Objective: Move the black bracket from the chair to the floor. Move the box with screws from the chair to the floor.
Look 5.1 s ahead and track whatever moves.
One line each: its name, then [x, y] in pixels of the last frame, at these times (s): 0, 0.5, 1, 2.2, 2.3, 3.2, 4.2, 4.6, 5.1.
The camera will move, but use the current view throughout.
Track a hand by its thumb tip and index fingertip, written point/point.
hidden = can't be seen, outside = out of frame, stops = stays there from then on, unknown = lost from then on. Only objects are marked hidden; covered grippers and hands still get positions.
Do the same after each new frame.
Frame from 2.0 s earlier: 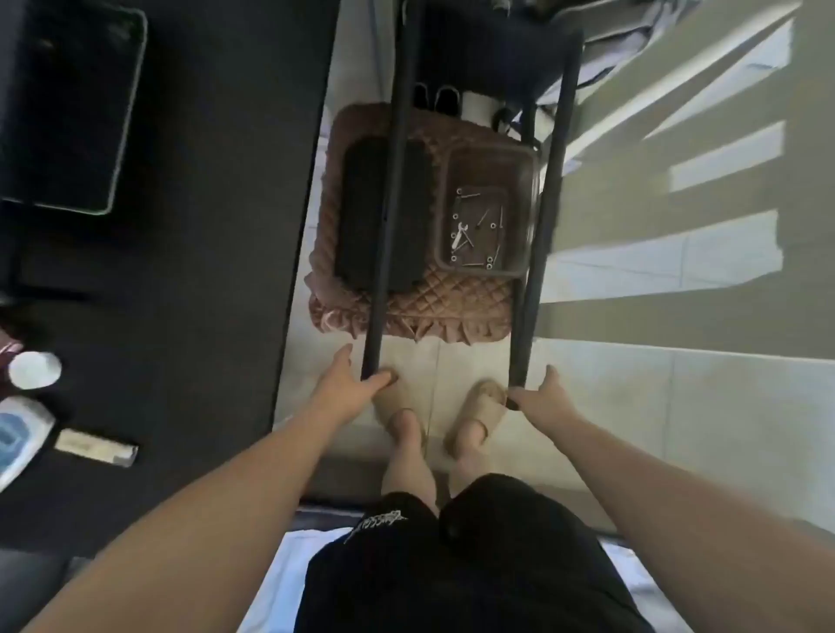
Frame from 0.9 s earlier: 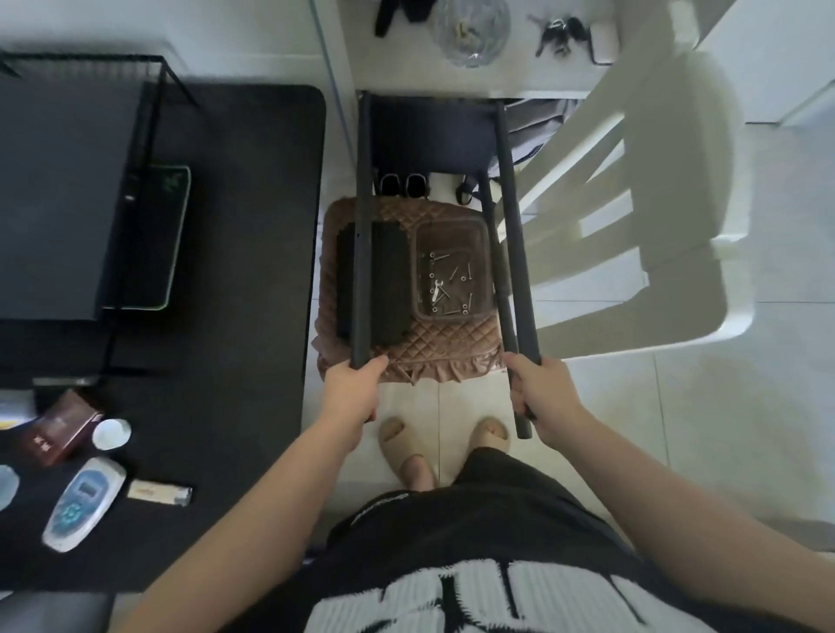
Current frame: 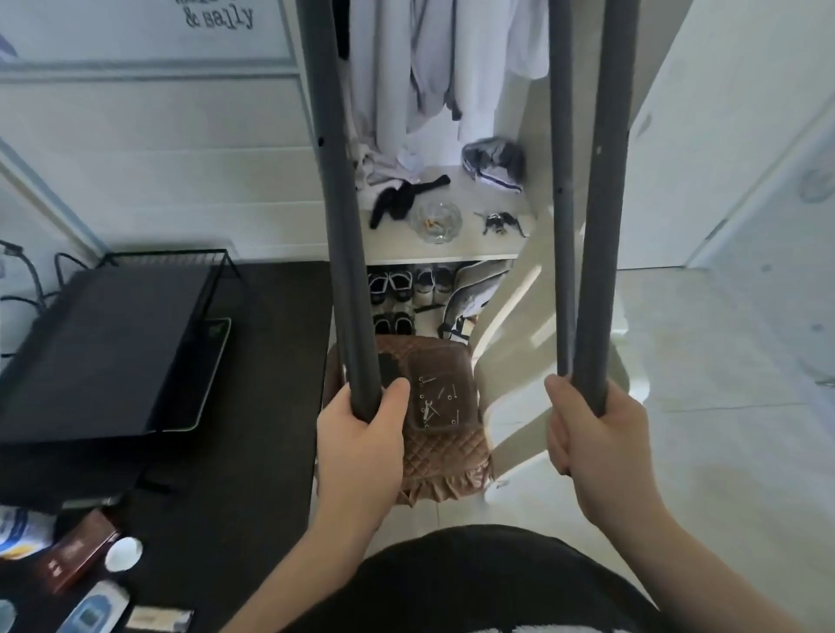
black four-legged bracket: [463, 144] outside outside [750, 527] [748, 526] [769, 521] stops
left hand: [403, 384]/[390, 421] [644, 252]/[584, 292] outside [795, 468]/[795, 468] [788, 463]/[793, 465] outside outside [602, 287]/[572, 243] [443, 352]/[420, 330]
right hand: [550, 380]/[559, 409] outside outside outside outside outside outside [654, 304]/[651, 251] [471, 365]/[467, 329]

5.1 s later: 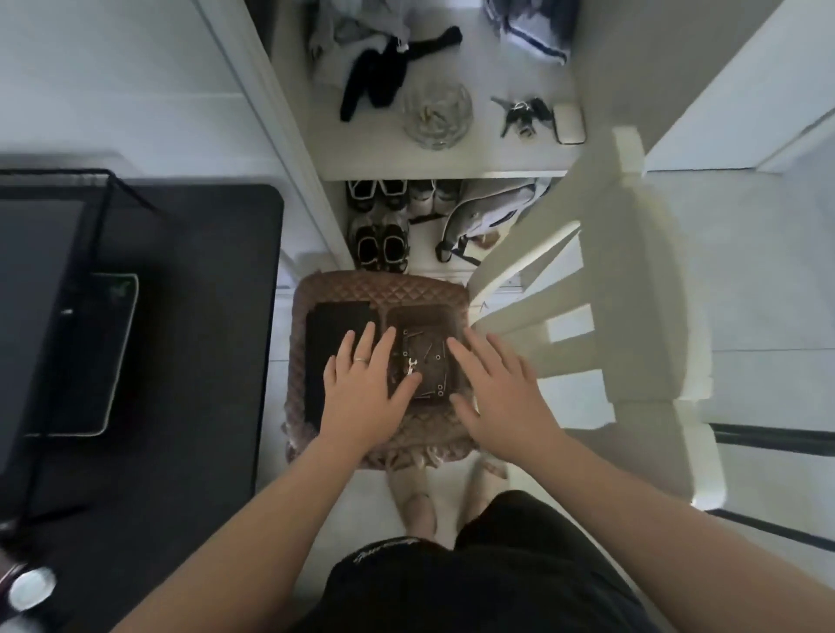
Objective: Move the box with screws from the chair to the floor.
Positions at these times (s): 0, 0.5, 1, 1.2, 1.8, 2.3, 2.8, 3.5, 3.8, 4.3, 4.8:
translucent box with screws: [424, 352] [424, 352] [417, 374] [406, 387] [378, 277] [808, 215] outside outside outside [643, 540] [632, 525]
left hand: [415, 369]/[387, 326] [411, 412]/[396, 413] [386, 403]/[376, 409] [373, 414]/[364, 421] [311, 353]/[306, 361] [597, 323]/[572, 328] outside outside [700, 562]/[719, 568] [622, 513]/[628, 505] [614, 507]/[617, 498]
right hand: [452, 392]/[451, 336] [451, 402]/[465, 385] [448, 404]/[454, 401] [443, 411]/[451, 410] [440, 363]/[449, 350] outside outside outside outside [655, 581]/[654, 584] [640, 554]/[636, 560]

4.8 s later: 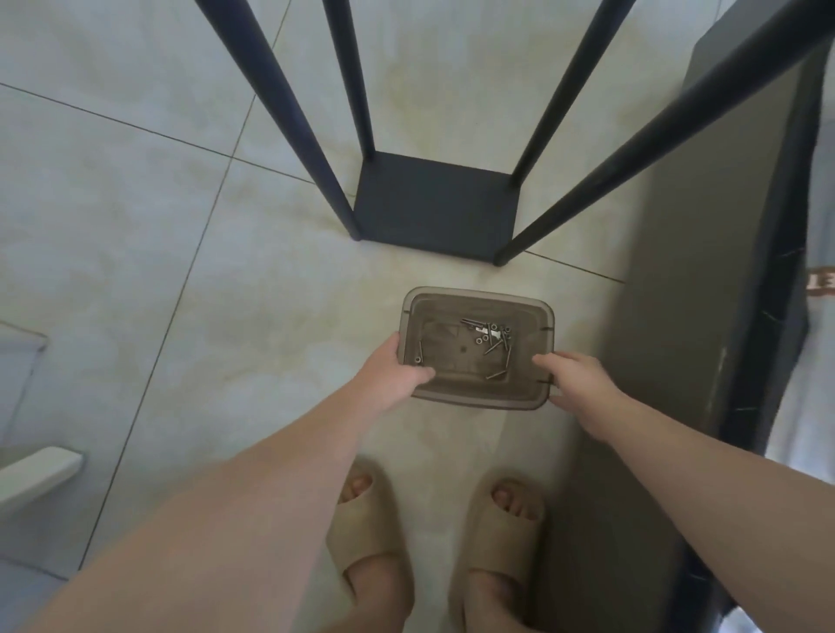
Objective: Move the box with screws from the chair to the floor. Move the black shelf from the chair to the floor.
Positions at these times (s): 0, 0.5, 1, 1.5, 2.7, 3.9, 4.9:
left hand: [429, 372]/[422, 347] [442, 487]/[389, 403] unknown
right hand: [529, 359]/[539, 358] [598, 468]/[602, 389] unknown

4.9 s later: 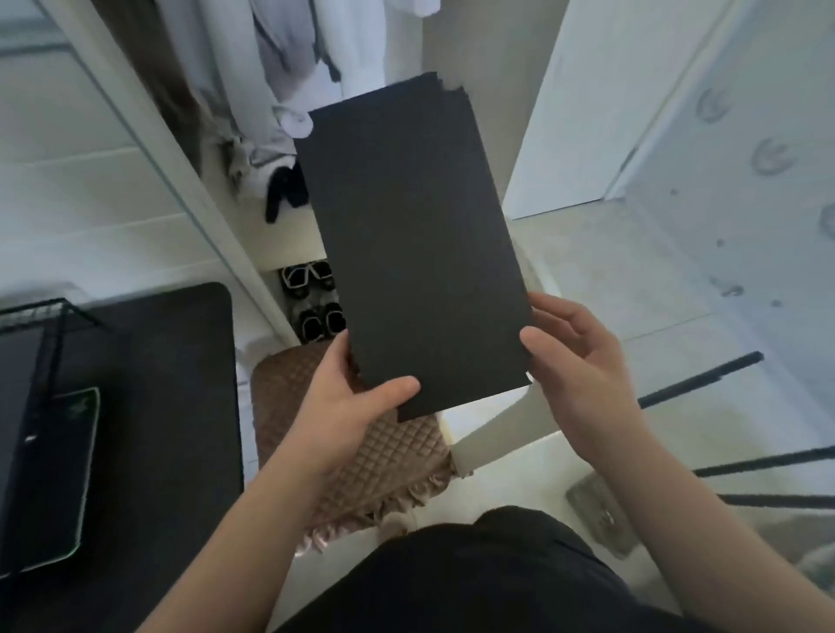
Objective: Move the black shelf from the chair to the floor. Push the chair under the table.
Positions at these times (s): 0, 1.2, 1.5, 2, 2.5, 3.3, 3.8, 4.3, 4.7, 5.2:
black notched shelf panel: [415, 248] [721, 403] [621, 431] [564, 434] [557, 427] [576, 422] [576, 422] [576, 422] hidden hidden
left hand: [415, 383]/[384, 329] [708, 420]/[678, 430] [610, 437]/[600, 461] [552, 442]/[549, 452] [557, 454]/[549, 452] [593, 459]/[561, 442] [708, 413]/[656, 368] [640, 305]/[576, 259] [503, 327]/[443, 315] [433, 337]/[399, 361]
right hand: [523, 331]/[523, 305] [773, 427]/[770, 411] [649, 435]/[646, 433] [583, 440]/[584, 438] [578, 445]/[575, 439] [623, 447]/[616, 426] [709, 425]/[689, 382] [655, 293]/[628, 243] [542, 268]/[496, 232] [437, 305]/[402, 308]

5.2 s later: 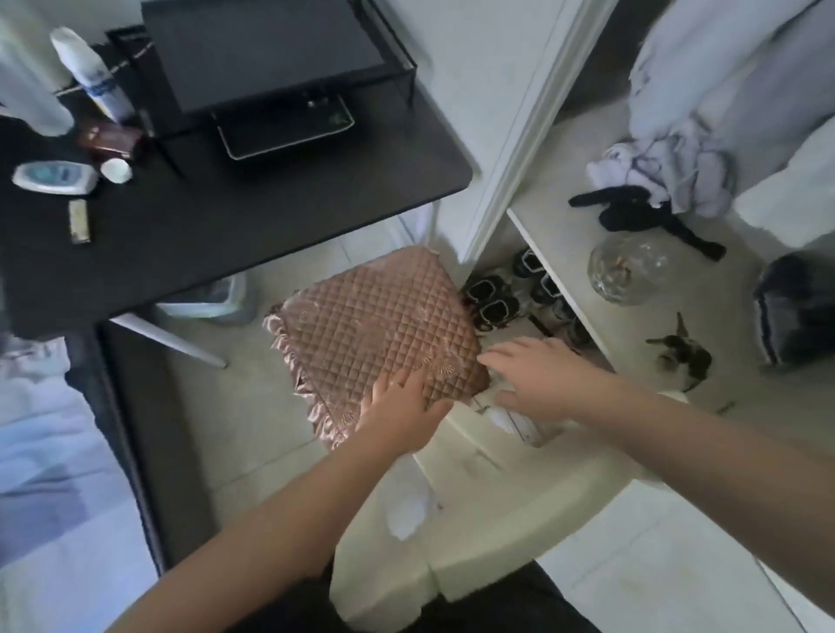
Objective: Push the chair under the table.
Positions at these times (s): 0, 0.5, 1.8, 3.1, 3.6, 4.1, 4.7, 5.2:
white chair with brown cushion: [424, 398] [431, 407] [399, 355] [344, 270] [321, 247] stops
left hand: [449, 398]/[419, 367] [444, 432]/[426, 458] [402, 371]/[402, 387] [316, 251]/[300, 282] [293, 208]/[284, 235] [238, 158]/[225, 128] [217, 218]/[268, 172] [390, 439]/[425, 395]
right hand: [484, 391]/[475, 352] [476, 414]/[471, 390] [431, 359]/[440, 354] [339, 244]/[363, 250] [327, 176]/[327, 168] [263, 134]/[266, 94] [262, 266]/[320, 221] [405, 460]/[452, 447]

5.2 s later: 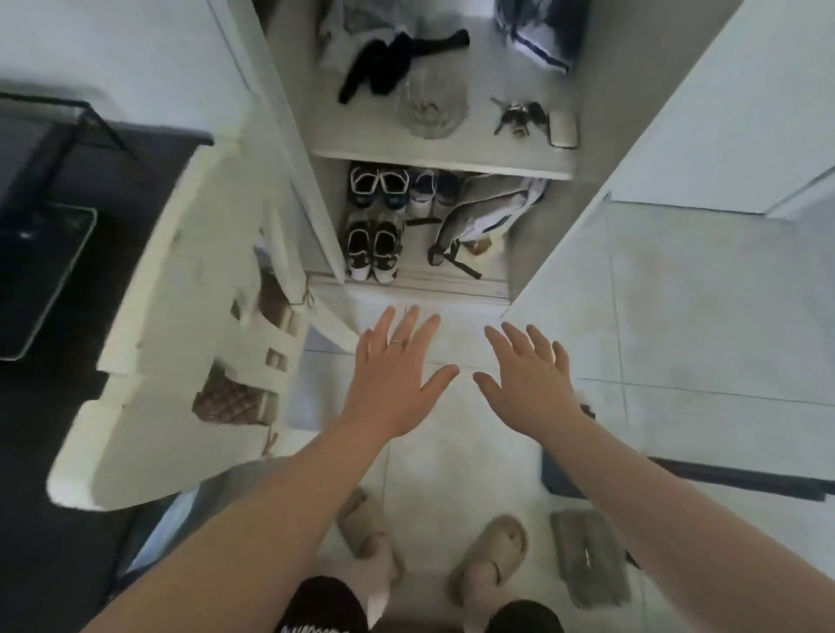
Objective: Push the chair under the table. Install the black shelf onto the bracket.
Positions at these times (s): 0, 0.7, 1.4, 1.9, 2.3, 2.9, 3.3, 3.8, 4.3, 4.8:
black four-legged bracket: [718, 502] [718, 502] [718, 502] [718, 502] [678, 495] [679, 440] [530, 393] [445, 401] [444, 387] [445, 382]
left hand: [453, 363]/[435, 311] [478, 383]/[471, 353] [658, 526]/[667, 481] [777, 518]/[776, 467] [797, 528]/[799, 519] [759, 527]/[765, 515] [544, 495]/[547, 481] [421, 479]/[415, 472] [407, 464]/[402, 447] [405, 453]/[399, 435]
right hand: [476, 369]/[489, 324] [504, 393]/[517, 371] [695, 630]/[741, 608] outside outside outside [657, 561]/[670, 565] [529, 487]/[540, 470] [514, 470]/[518, 464] [512, 463]/[517, 457]

